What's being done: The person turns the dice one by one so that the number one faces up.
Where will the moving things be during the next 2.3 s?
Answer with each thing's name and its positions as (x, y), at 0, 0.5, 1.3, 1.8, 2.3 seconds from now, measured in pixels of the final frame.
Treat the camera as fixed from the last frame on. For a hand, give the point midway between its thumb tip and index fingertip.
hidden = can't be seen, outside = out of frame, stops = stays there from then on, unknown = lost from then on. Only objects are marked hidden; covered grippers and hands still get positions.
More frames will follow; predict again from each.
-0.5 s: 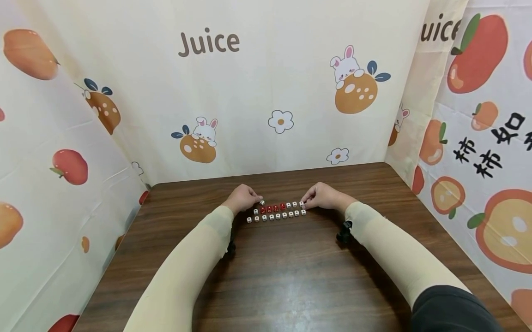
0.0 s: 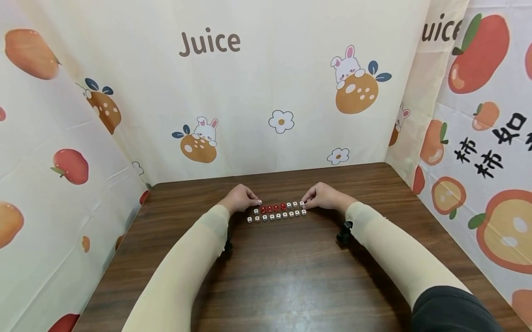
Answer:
small white die: (259, 202) (259, 203) (256, 201) (246, 206) (246, 212)
left hand: (259, 205) (258, 206) (255, 206) (245, 211) (245, 216)

